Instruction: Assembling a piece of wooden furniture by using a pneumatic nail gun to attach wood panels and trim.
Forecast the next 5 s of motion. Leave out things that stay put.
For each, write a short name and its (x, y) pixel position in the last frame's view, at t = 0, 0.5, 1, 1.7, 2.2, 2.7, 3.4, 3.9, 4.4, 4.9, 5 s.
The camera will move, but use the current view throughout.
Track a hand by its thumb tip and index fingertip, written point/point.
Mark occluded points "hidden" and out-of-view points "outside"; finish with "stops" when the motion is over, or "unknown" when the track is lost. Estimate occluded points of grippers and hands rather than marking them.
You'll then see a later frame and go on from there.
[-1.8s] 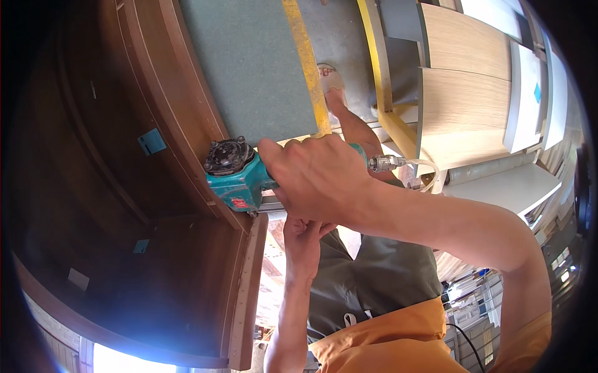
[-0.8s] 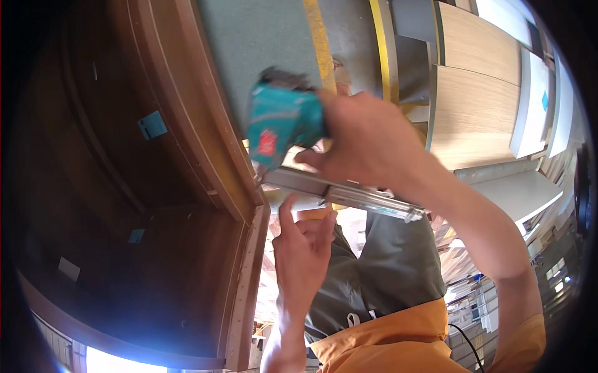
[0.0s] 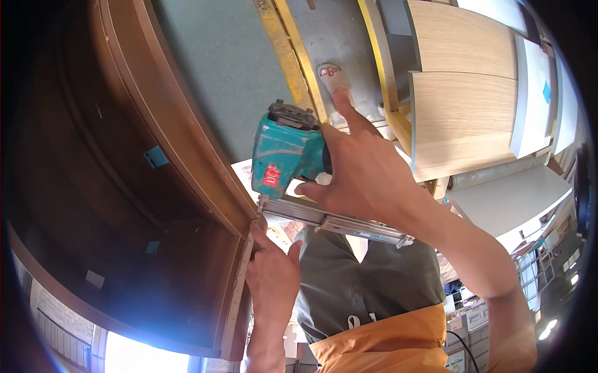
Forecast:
teal pneumatic nail gun: (299, 171) (287, 174) (277, 179) (278, 182) (274, 182) (274, 185) stops
left hand: (296, 243)/(251, 226) (315, 240)/(273, 226) (327, 210)/(331, 209) (327, 215)/(332, 211) (327, 217)/(331, 212) (326, 219)/(330, 213) stops
right hand: (313, 189)/(336, 157) (300, 185)/(322, 154) (303, 184)/(319, 153) (306, 188)/(320, 158) (306, 188)/(315, 159) (313, 184)/(314, 167) (300, 195)/(309, 164) stops

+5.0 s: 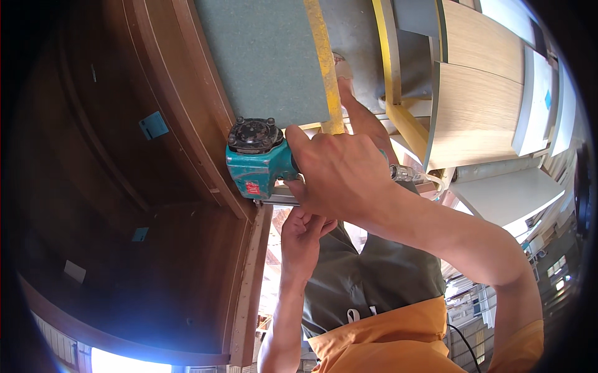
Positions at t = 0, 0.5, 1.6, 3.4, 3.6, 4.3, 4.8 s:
teal pneumatic nail gun: (271, 172) (264, 172) (255, 173) (273, 161) (270, 158) (270, 154) (272, 162)
left hand: (322, 208)/(325, 200) (321, 205)/(325, 198) (315, 200)/(321, 194) (313, 207)/(304, 192) (309, 204)/(303, 192) (295, 188)/(287, 183) (300, 199)/(292, 192)
right hand: (300, 181)/(310, 150) (301, 177)/(305, 149) (291, 178)/(292, 148) (306, 175)/(300, 138) (291, 177)/(285, 144) (351, 165)/(347, 137) (350, 186)/(349, 157)

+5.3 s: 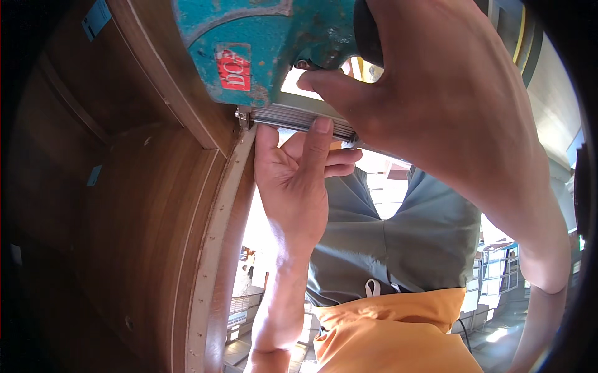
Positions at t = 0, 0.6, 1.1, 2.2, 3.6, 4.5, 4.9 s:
teal pneumatic nail gun: (290, 54) (288, 53) (323, 39) (381, 42) (424, 110) (396, 98) (381, 82)
left hand: (324, 118)/(306, 106) (323, 118)/(316, 114) (337, 139)/(306, 118) (330, 188)/(240, 155) (371, 151)/(318, 116) (345, 115)/(347, 113) (344, 114)/(346, 113)
right hand: (367, 112)/(377, 67) (376, 94)/(386, 52) (359, 66)/(375, 19) (384, 56)/(425, 29) (361, 83)/(410, 40) (344, 81)/(386, 41) (343, 81)/(381, 39)

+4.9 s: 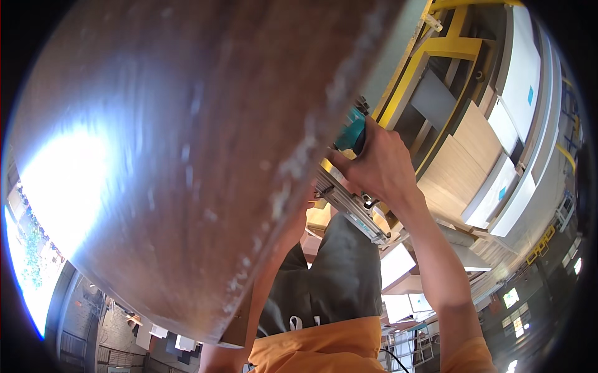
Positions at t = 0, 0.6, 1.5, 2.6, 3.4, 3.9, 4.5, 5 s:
teal pneumatic nail gun: (346, 163) (338, 154) (365, 154) (475, 216) (406, 215) (357, 216) (359, 228) (361, 232)
left hand: (311, 178)/(311, 178) (312, 177)/(312, 178) (288, 201)/(265, 157) (266, 259)/(236, 215) (257, 305)/(240, 256) (76, 274)/(84, 275) (49, 195)/(67, 205) (56, 188)/(70, 204)

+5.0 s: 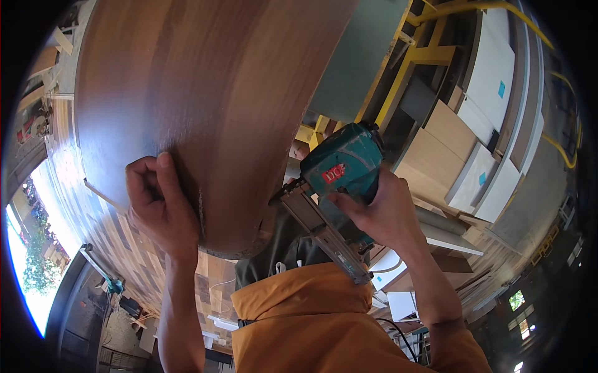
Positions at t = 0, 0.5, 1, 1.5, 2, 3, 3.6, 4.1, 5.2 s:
teal pneumatic nail gun: (338, 194) (334, 189) (345, 191) (331, 182) (337, 190) (340, 192) (341, 197) (356, 191) (345, 190)
left hand: (161, 152)/(163, 164) (175, 165)/(167, 172) (284, 222)/(270, 188) (278, 235)/(254, 237) (329, 242)/(324, 234) (330, 242)/(325, 241) (325, 243)/(321, 242) (311, 249)/(291, 215) (346, 242)/(334, 233)
right hand: (336, 198)/(355, 175) (335, 191)/(359, 162) (346, 200)/(360, 180) (334, 190)/(348, 171) (336, 196)/(347, 181) (335, 194)/(350, 181) (337, 203)/(364, 188) (350, 196)/(366, 182) (344, 196)/(361, 175)

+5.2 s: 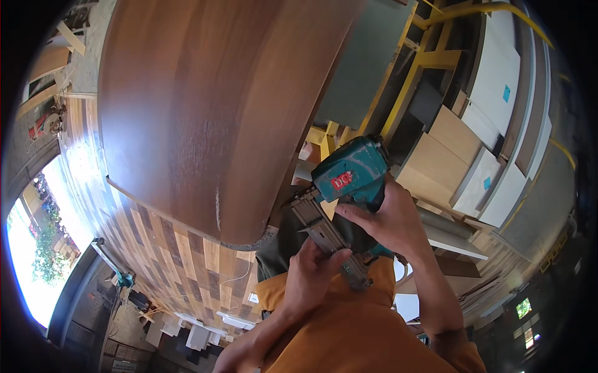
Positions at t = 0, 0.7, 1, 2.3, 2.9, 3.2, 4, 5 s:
teal pneumatic nail gun: (342, 200) (346, 206) (346, 206) (348, 213) (355, 217) (351, 217) (343, 209) (351, 222)
left hand: (343, 250)/(333, 241) (338, 259)/(329, 245) (339, 259)/(331, 246) (316, 266)/(310, 242) (279, 227)/(265, 215) (321, 262)/(306, 246) (333, 267)/(324, 265) (331, 273)/(320, 271)
right hand: (339, 208)/(357, 186) (337, 215)/(357, 197) (338, 213)/(357, 196) (344, 219)/(371, 208) (349, 224)/(369, 212) (344, 227)/(368, 211) (338, 215)/(359, 202) (342, 224)/(369, 213)

